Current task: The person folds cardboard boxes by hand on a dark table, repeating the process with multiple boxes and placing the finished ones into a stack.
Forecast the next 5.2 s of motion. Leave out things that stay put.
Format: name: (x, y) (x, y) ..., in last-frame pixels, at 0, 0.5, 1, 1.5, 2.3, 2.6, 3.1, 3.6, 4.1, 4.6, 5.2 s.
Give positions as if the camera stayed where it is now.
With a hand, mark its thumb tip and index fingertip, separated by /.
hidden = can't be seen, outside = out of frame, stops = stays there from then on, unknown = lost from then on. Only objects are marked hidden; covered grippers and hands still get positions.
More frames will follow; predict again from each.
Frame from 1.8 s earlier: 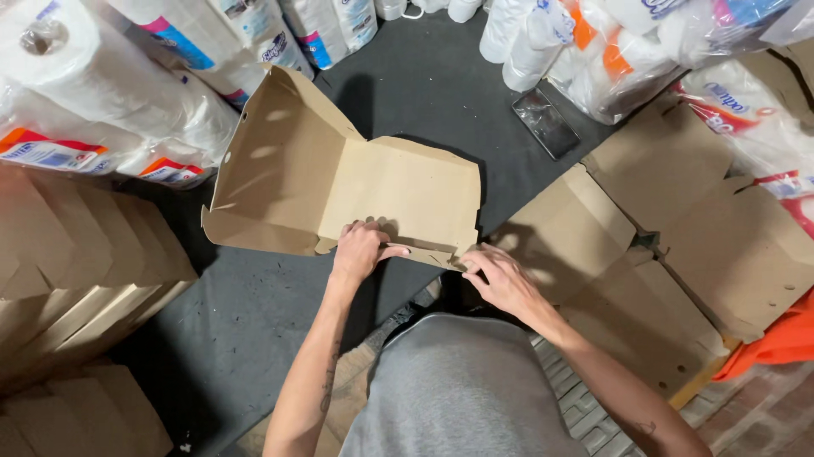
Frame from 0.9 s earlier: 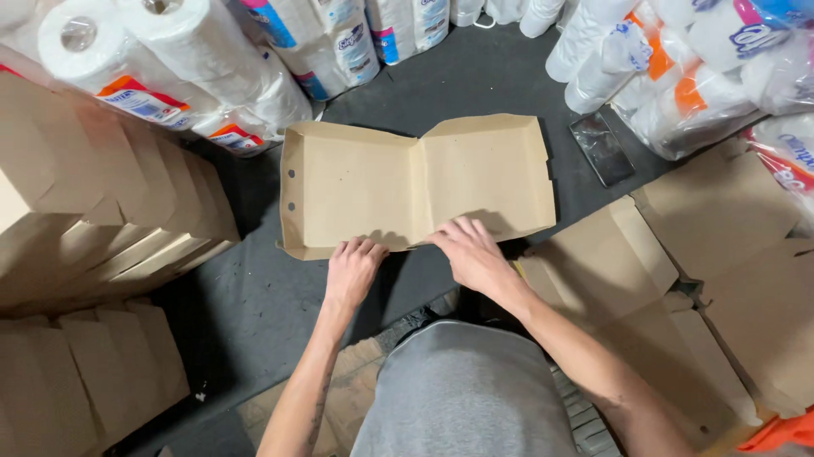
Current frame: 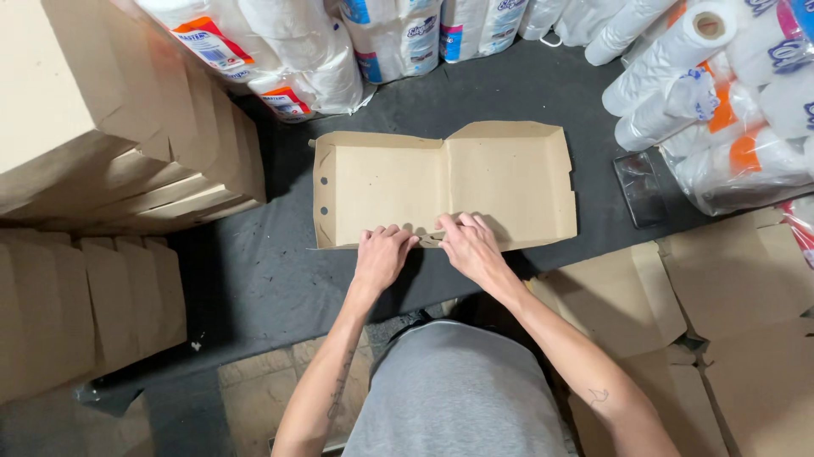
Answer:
brown cardboard box: (445, 188) (442, 188) (443, 188) (453, 170) (443, 143) (442, 142) (441, 141) (438, 145) (436, 203) (435, 205) (349, 184)
left hand: (415, 240)/(409, 246) (412, 243)/(408, 247) (383, 263)/(372, 249) (424, 319)/(426, 310) (372, 263)/(370, 256) (379, 252)/(378, 248) (385, 252)/(386, 238) (388, 259)/(385, 258) (356, 244)/(377, 243) (400, 246)/(383, 246) (333, 269)/(298, 244)
right hand: (443, 245)/(439, 231) (429, 245)/(424, 228) (420, 292)/(432, 286) (518, 193)/(523, 186) (500, 265)/(505, 260) (494, 255)/(500, 256) (485, 251)/(489, 248) (496, 165)/(508, 134) (514, 209)/(504, 210) (485, 234)/(494, 225) (438, 266)/(440, 213)

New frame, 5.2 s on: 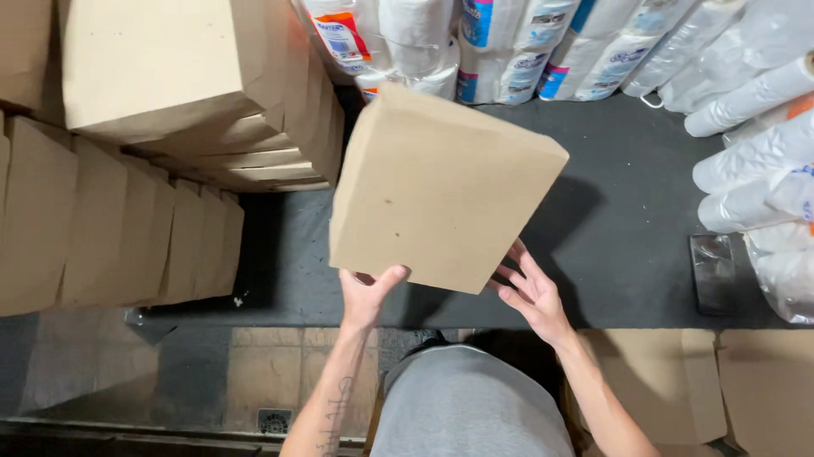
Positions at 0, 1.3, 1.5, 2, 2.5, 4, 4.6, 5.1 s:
brown cardboard box: (655, 400) (682, 450) (684, 451) (691, 436) outside (532, 227) (530, 224) (538, 219)
left hand: (400, 266)/(373, 234) (341, 159)/(326, 171) (468, 233)/(449, 220) (530, 321)/(528, 318) (523, 338)/(519, 335) (512, 338)/(512, 332) (514, 276)/(512, 273) (521, 278)/(521, 265)
right hand: (499, 291)/(512, 241) (574, 396)/(599, 399) (593, 397)/(611, 403) outside outside (507, 314)/(500, 285) (568, 282)/(567, 283) (550, 279)/(549, 279)

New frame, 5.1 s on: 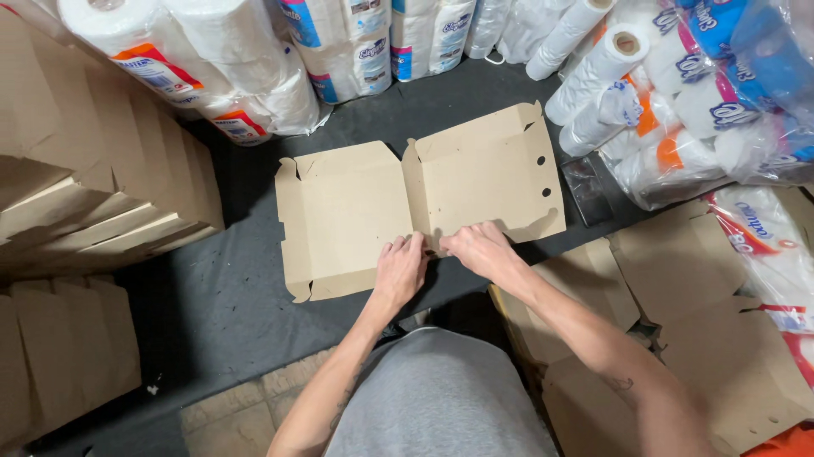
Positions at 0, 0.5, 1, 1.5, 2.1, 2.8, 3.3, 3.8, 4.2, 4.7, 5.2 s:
brown cardboard box: (417, 203) (416, 198) (416, 194) (420, 192) (419, 191) (407, 204) (403, 186) (419, 192) stops
left hand: (428, 260)/(423, 248) (354, 303)/(348, 282) (313, 293)/(314, 292) (327, 283)/(323, 278) (338, 281)/(335, 275) (324, 268)/(344, 252) (420, 286)/(409, 261) (435, 266)/(421, 252) (452, 255)/(441, 250) (451, 258)/(436, 251) (367, 245)/(371, 239)
right hand: (452, 252)/(451, 252) (427, 256)/(424, 261) (379, 264)/(377, 262) (374, 258)/(372, 264) (370, 262)/(371, 271) (455, 258)/(459, 261) (482, 244)/(464, 242) (483, 310)/(479, 282) (502, 281)/(506, 271) (486, 274)/(491, 258) (457, 268)/(449, 252)

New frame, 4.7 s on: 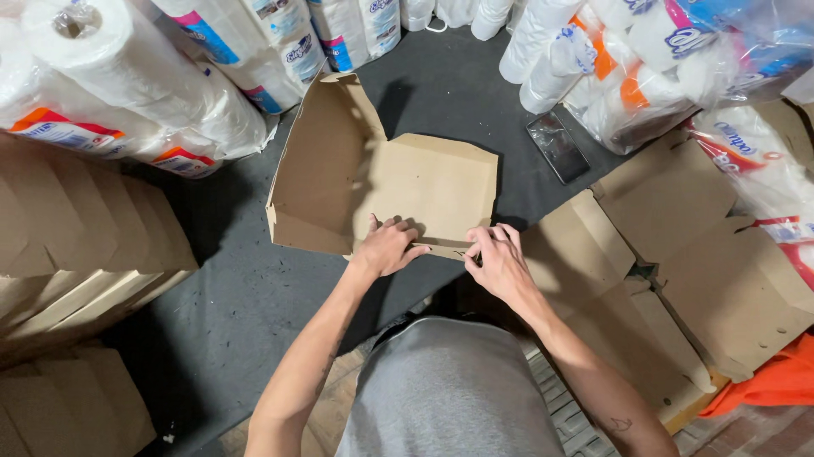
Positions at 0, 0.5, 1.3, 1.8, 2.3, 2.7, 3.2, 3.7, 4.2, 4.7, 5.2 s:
brown cardboard box: (375, 184) (376, 191) (363, 185) (356, 188) (362, 190) (343, 189) (338, 187) (337, 183) (335, 186) (342, 200) (358, 244)
left hand: (428, 249)/(414, 244) (341, 255)/(344, 248) (342, 248)/(349, 245) (341, 259)/(338, 247) (331, 308)/(331, 296) (345, 322)/(358, 302) (308, 317)/(307, 315) (339, 299)/(332, 295) (335, 312)/(338, 307) (338, 315)/(321, 296) (320, 283)/(316, 277)
right hand: (467, 259)/(468, 242) (436, 258)/(425, 244) (371, 242)/(377, 241) (370, 272)/(373, 269) (434, 204)/(443, 191) (445, 268)/(419, 262) (430, 280)/(439, 277) (415, 277)/(423, 275) (397, 202)/(397, 176) (416, 197)/(411, 170) (417, 235)/(425, 215)

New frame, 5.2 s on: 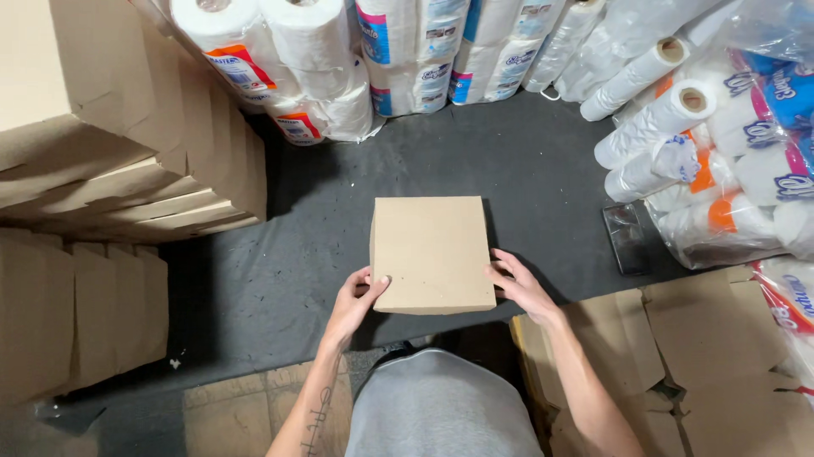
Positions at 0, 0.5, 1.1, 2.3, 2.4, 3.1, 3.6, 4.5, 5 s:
brown cardboard box: (432, 254) (423, 251) (267, 164) outside stops
brown cardboard box: (595, 387) (595, 387) (595, 387) (595, 387) (595, 387) (635, 414) (640, 420) (636, 423) (754, 398)
left hand: (384, 276)/(375, 269) (387, 293)/(366, 266) (208, 292)/(162, 276) (472, 333)/(470, 332) (474, 334)/(472, 332) (469, 341)/(467, 341) (465, 343)/(463, 341) stops
right hand: (487, 266)/(493, 253) (470, 288)/(479, 251) (440, 300)/(432, 264) unknown

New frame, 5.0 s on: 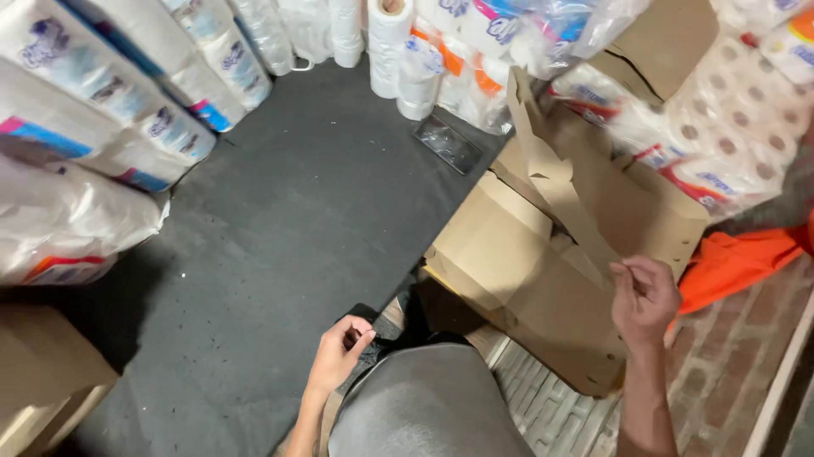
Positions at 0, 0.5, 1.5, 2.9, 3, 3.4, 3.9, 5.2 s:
brown cardboard box: (579, 216) (187, 233) (200, 274) (207, 272) (204, 274) (199, 276) (238, 269) (265, 219)
left hand: (372, 333)/(369, 337) (354, 349)/(352, 352) (307, 291)/(297, 284) (239, 388)/(241, 381) (239, 379)/(236, 376) (252, 357)/(242, 361) (232, 365)/(236, 343) (357, 269)/(344, 269)
right hand: (617, 269)/(625, 265) (286, 298)/(271, 296) (332, 262)/(323, 255) (275, 325)/(276, 321) (272, 325)/(277, 322) (279, 321)/(281, 323) (370, 258)/(376, 261) (406, 262)/(402, 252)

